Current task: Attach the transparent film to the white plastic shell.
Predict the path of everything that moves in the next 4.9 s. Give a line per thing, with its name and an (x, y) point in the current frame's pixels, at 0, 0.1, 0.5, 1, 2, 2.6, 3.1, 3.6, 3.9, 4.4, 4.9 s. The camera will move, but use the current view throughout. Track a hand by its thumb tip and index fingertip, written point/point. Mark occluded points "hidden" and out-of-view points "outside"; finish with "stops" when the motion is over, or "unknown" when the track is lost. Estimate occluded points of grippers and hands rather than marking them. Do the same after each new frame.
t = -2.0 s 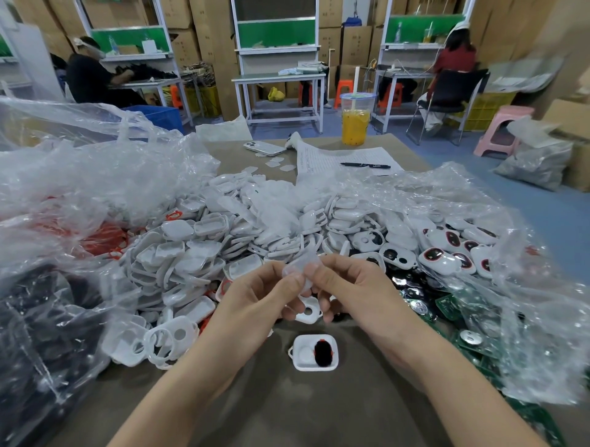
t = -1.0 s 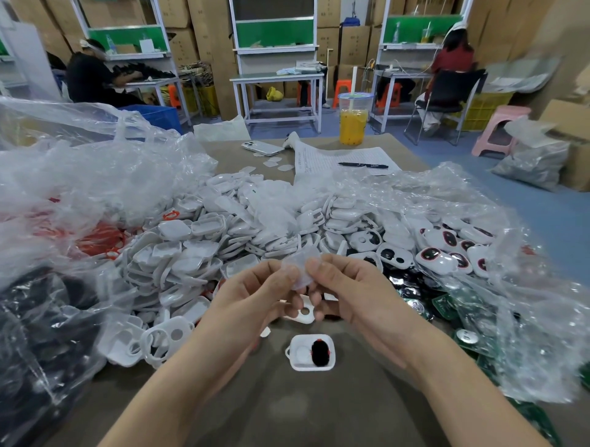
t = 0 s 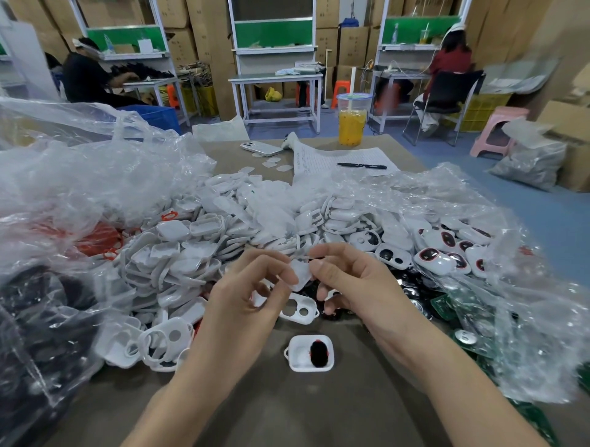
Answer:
translucent plastic film: (299, 274) (297, 268) (298, 271) (298, 274) (299, 275) (296, 272) (293, 272) (288, 290) (284, 312) (283, 316) (301, 341)
white plastic shell with loop: (311, 353) (311, 353) (311, 353) (311, 353) (311, 353) (311, 353) (311, 353) (311, 353) (312, 356) (309, 362) (307, 367)
left hand: (290, 280)/(297, 283) (287, 278)/(293, 280) (278, 285)/(294, 285) (287, 264)/(294, 263) (288, 271)/(293, 264) (282, 269)/(287, 263) (275, 263)/(281, 259) (271, 285)/(274, 273) (270, 304)/(277, 296) (265, 303)/(280, 295) (286, 325)/(296, 311)
right hand: (309, 265)/(304, 258) (309, 266)/(303, 250) (307, 262)/(300, 260) (308, 265)/(302, 275) (309, 260)/(300, 279) (307, 265)/(301, 276) (328, 258)/(309, 268) (310, 345)/(308, 298) (299, 380)/(296, 308) (295, 377)/(291, 307) (304, 387)/(300, 297)

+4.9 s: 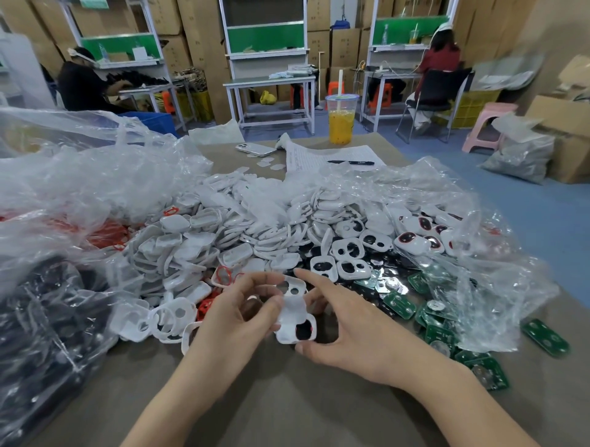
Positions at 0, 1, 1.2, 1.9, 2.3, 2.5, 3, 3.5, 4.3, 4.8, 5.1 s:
translucent plastic film: (291, 310) (298, 327) (298, 328) (300, 329) (288, 330) (289, 330) (293, 327) (291, 326) stops
left hand: (279, 298)/(286, 284) (287, 311)/(299, 302) (287, 313)/(301, 302) (295, 319)/(309, 313) (276, 335)/(278, 321) (289, 355)/(285, 342) (290, 347)/(293, 344) (289, 346)/(290, 346) (284, 344)/(283, 331) (285, 345)/(288, 340) (286, 342)/(289, 335)
right hand: (294, 348)/(289, 270) (288, 352)/(285, 269) (287, 354)/(285, 272) (292, 354)/(303, 339) (294, 352)/(303, 342) (294, 351)/(303, 341) (295, 350)/(305, 338) (294, 349)/(305, 335) (293, 344)/(303, 332) (292, 345)/(298, 332) (293, 345)/(298, 334)

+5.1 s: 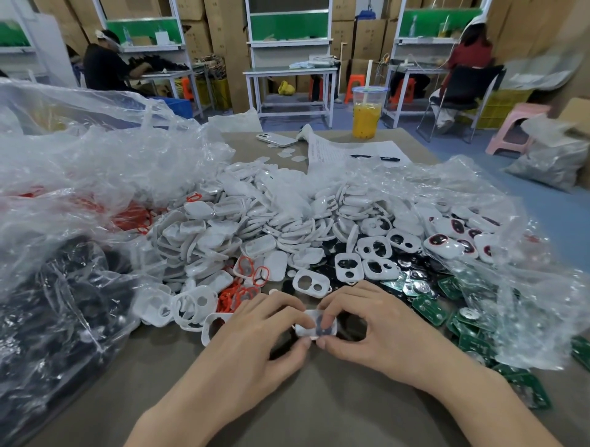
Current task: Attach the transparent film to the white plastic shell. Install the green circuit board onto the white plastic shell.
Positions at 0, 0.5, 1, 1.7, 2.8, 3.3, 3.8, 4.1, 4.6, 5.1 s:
green circuit board: (429, 310) (429, 310) (429, 310) (429, 310) hidden hidden (335, 254) (334, 255) (336, 257) (335, 275)
left hand: (311, 341)/(313, 333) (286, 315)/(296, 308) (313, 330)/(309, 323) (315, 338)/(312, 332) (276, 272)/(283, 268) (292, 270)/(296, 259) (342, 258)/(345, 258) (317, 247)/(333, 270) (323, 254)/(334, 263) (331, 274)/(338, 264)
right hand: (318, 344)/(323, 333) (319, 346)/(326, 329) (321, 342)/(330, 325) (321, 340)/(326, 326) (395, 260)/(392, 263) (411, 220)/(393, 226) (349, 244)/(331, 239) (349, 254)/(334, 247) (352, 260)/(342, 250) (336, 270)/(340, 265)

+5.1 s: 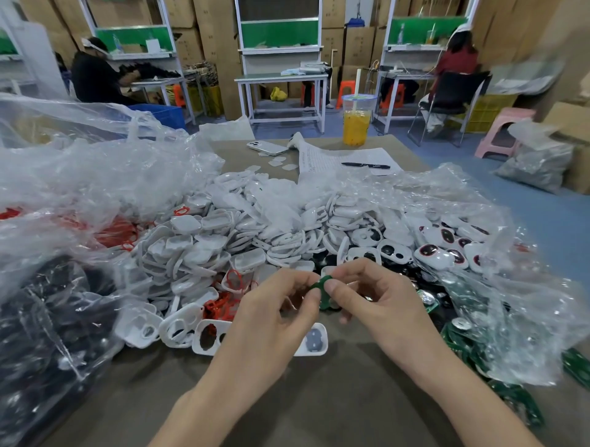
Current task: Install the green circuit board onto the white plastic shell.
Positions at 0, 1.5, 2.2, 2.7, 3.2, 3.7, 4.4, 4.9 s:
green circuit board: (324, 291) (327, 281) (308, 305) (310, 336) (316, 335) (319, 333) (310, 338) (311, 339)
left hand: (319, 292)/(325, 282) (322, 293)/(329, 270) (304, 319)/(310, 312) (305, 352)/(317, 342) (311, 348)/(322, 342) (313, 345)/(323, 345) (281, 321)/(295, 316) (275, 344)/(308, 342)
right hand: (324, 287)/(327, 283) (335, 280)/(323, 275) (331, 285)/(321, 278) (315, 366)/(304, 305) (315, 357)/(302, 306) (315, 357)/(303, 304) (319, 361)/(312, 324) (319, 357)/(307, 337)

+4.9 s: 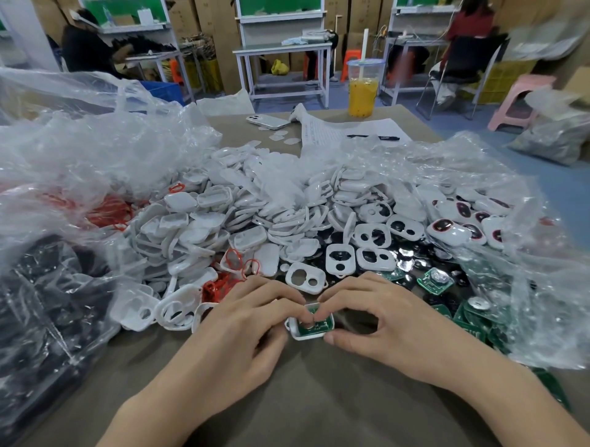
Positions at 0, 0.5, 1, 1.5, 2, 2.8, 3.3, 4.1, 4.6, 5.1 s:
white plastic shell with loop: (311, 323) (310, 322) (310, 322) (310, 323) (310, 323) (312, 324) (309, 323) (301, 305) (297, 322) (299, 325)
green circuit board: (314, 322) (311, 319) (312, 320) (313, 321) (313, 321) (314, 321) (312, 320) (304, 303) (301, 319) (303, 322)
left hand: (277, 326)/(311, 324) (275, 318)/(293, 331) (279, 318)/(303, 316) (277, 318)/(300, 316) (266, 312)/(284, 319) (263, 336)/(302, 339) (252, 307)/(269, 310) (301, 322)/(296, 291) (298, 327)/(299, 315) (298, 330)/(303, 323)
right hand: (324, 340)/(310, 318) (322, 342)/(310, 321) (321, 343)/(306, 321) (322, 341)/(310, 318) (324, 342)/(309, 318) (325, 341)/(303, 324) (325, 340)/(305, 323) (317, 325)/(305, 289) (307, 344)/(296, 289) (307, 347)/(294, 284)

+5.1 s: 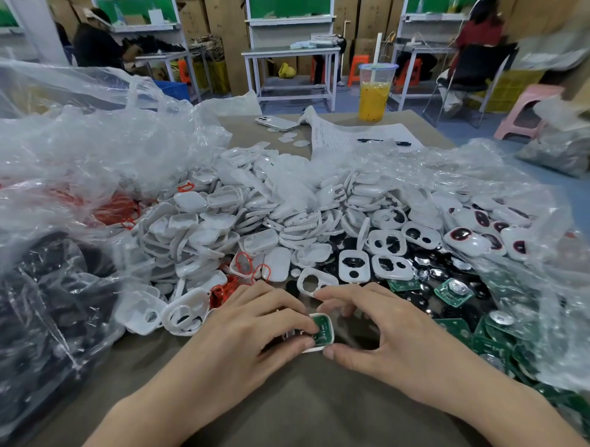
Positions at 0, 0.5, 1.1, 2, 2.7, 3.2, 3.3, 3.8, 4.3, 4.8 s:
white plastic shell with loop: (314, 334) (314, 334) (312, 333) (311, 336) (312, 334) (314, 302) (317, 296) (313, 302) (316, 302) (311, 308)
green circuit board: (319, 331) (319, 331) (316, 331) (314, 332) (313, 331) (315, 299) (319, 294) (316, 299) (318, 301) (314, 306)
left hand: (313, 339)/(317, 332) (312, 337)/(316, 334) (308, 333)/(316, 332) (309, 339)/(308, 330) (312, 340)/(309, 329) (306, 306)/(312, 280) (315, 300)/(316, 276) (311, 299)/(310, 278) (287, 286)/(319, 291) (310, 304)/(310, 295)
right hand: (322, 357)/(310, 291) (322, 356)/(310, 292) (324, 353)/(318, 330) (323, 354)/(319, 338) (324, 356)/(316, 344) (334, 321)/(327, 313) (336, 314)/(329, 306) (333, 323)/(322, 308) (335, 325)/(326, 313) (331, 328)/(318, 314)

